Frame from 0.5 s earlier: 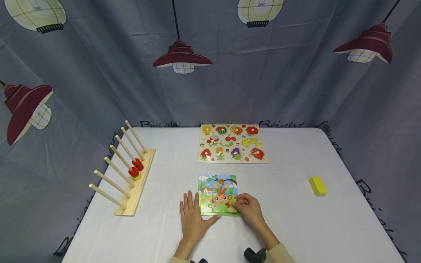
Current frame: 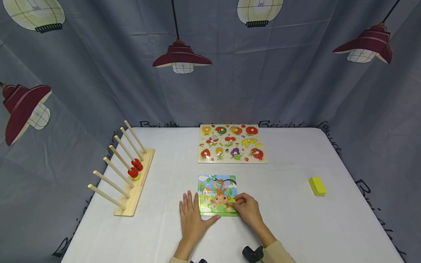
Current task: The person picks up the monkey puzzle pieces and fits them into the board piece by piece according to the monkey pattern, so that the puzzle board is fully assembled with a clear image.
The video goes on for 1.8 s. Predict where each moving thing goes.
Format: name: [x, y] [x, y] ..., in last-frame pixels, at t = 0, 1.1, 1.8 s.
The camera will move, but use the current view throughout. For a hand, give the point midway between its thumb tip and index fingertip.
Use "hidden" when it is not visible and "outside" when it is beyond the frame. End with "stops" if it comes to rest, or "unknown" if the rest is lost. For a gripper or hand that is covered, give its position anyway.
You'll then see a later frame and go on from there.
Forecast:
right hand: [237, 203] [235, 211] [231, 223]

